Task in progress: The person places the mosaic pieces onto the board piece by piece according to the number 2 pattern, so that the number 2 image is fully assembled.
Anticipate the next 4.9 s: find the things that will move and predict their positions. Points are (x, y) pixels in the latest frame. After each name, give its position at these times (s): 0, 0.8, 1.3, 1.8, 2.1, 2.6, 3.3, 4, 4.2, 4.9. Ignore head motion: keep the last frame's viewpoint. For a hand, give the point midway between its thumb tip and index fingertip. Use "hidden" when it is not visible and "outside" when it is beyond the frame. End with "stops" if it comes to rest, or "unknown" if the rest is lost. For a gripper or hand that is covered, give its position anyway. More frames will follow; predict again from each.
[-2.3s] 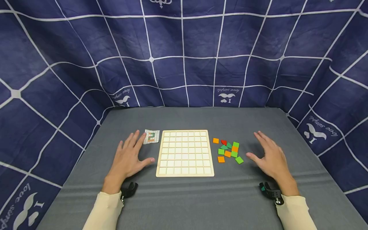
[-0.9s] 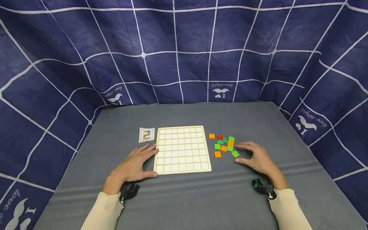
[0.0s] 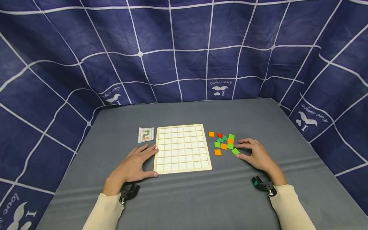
light green square tile: (236, 151) (235, 152) (235, 149) (224, 145) (211, 140) (195, 135) (178, 134) (172, 134) stops
right hand: (235, 153) (236, 155) (236, 152) (224, 147) (211, 142) (195, 138) (177, 136) (172, 136) stops

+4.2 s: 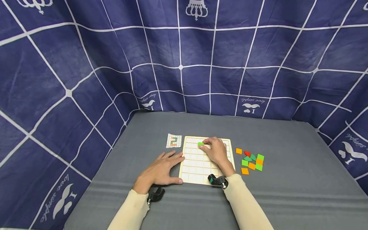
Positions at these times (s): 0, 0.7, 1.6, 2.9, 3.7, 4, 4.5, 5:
right hand: (200, 146) (199, 146) (199, 146) (218, 143) (242, 152) (247, 155) (246, 165) (247, 172)

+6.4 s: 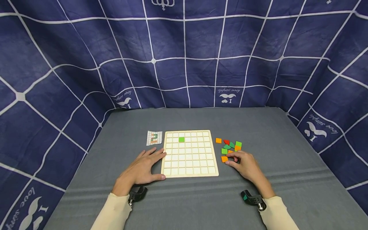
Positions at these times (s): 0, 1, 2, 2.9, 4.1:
orange square tile: (225, 159) (225, 155) (208, 142) (194, 137) (187, 139)
right hand: (225, 162) (226, 158) (208, 144) (194, 140) (187, 141)

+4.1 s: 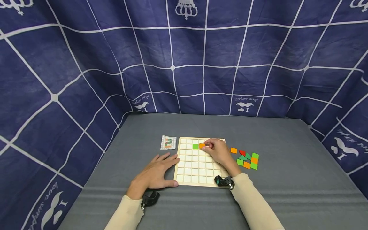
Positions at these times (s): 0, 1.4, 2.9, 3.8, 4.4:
right hand: (201, 147) (202, 148) (215, 144) (243, 149) (250, 153)

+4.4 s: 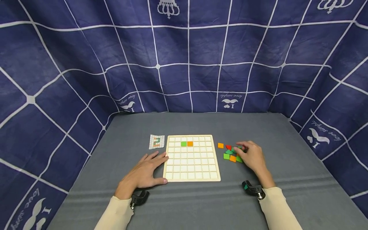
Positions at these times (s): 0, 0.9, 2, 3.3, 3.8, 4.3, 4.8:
teal quarter-circle tile: (233, 149) (234, 149) (233, 148) (232, 146) (228, 143) (218, 141) (207, 140)
right hand: (235, 148) (234, 151) (233, 151) (232, 148) (227, 145) (217, 142) (205, 142)

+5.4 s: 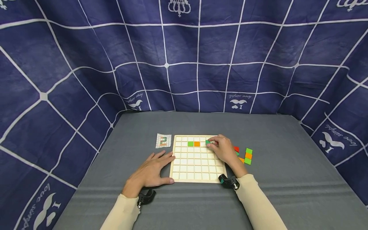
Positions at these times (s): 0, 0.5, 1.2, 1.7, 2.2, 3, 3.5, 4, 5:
right hand: (206, 144) (202, 145) (201, 146) (200, 145) (201, 146) (201, 146) (207, 142) (222, 141) (245, 147)

